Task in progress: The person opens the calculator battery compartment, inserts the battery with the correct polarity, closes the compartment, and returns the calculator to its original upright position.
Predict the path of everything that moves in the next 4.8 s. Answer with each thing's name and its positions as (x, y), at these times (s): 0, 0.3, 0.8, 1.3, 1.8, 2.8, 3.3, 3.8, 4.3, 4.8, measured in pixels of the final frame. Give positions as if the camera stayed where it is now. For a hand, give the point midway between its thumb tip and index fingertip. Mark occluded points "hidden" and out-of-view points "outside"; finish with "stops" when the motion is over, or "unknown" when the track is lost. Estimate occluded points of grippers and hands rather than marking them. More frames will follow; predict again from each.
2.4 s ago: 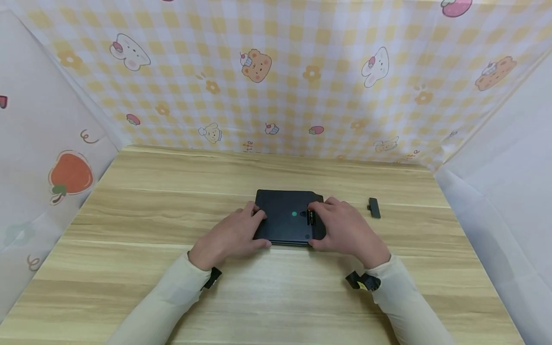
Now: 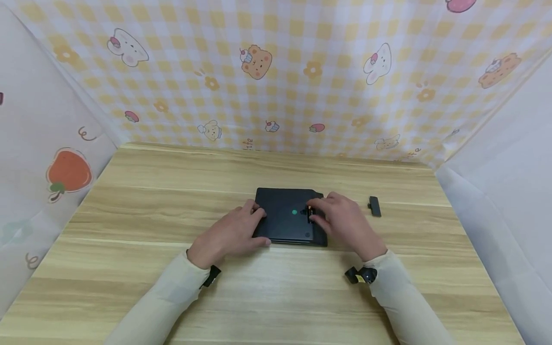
right hand: (305, 213) (306, 211) (306, 210) (306, 211) (305, 212) (307, 213) (317, 208) (341, 200) (366, 199) (371, 202)

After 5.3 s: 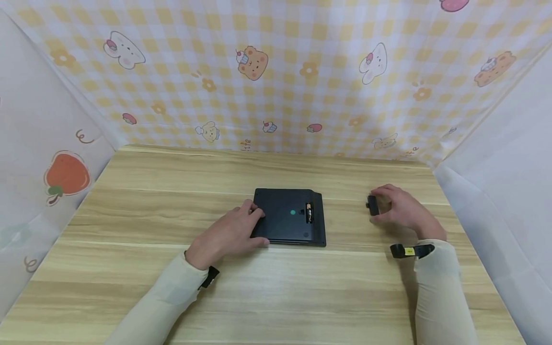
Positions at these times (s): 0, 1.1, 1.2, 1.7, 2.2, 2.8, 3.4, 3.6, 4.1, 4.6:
small black battery cover: (373, 205) (373, 205) (373, 205) (373, 206) (373, 206) (371, 204) (363, 203) (360, 203) (357, 203) (353, 205)
right hand: (368, 208) (368, 208) (368, 208) (369, 208) (369, 208) (366, 206) (359, 205) (357, 206) (353, 206) (348, 207)

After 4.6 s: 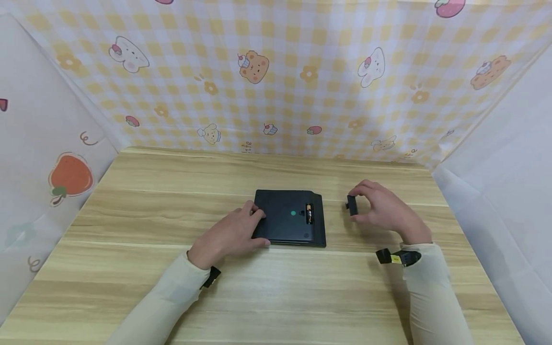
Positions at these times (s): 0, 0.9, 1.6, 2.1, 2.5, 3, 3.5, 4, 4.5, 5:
small black battery cover: (352, 205) (345, 207) (338, 207) (333, 208) (331, 208) (327, 208) (322, 209) (319, 211) (317, 210) (314, 210)
right hand: (348, 208) (342, 210) (335, 209) (330, 210) (327, 211) (322, 210) (318, 212) (314, 212) (313, 213) (309, 213)

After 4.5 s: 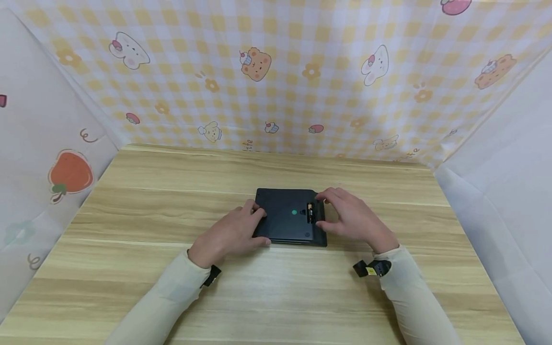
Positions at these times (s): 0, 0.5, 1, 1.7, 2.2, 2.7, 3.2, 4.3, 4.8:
right hand: (314, 212) (311, 212) (310, 212) (311, 210) (309, 211) (307, 213) (306, 214) (306, 218) (307, 221)

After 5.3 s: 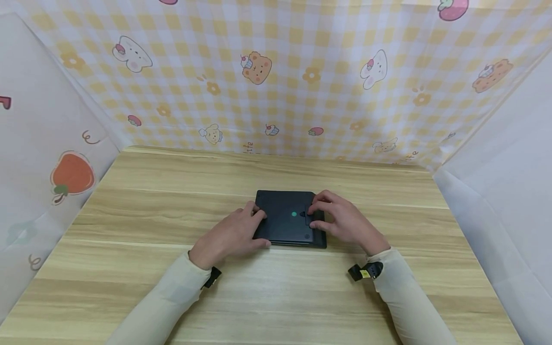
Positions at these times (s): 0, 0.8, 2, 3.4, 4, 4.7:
right hand: (306, 222) (307, 222) (306, 222) (318, 205) (317, 203) (319, 200)

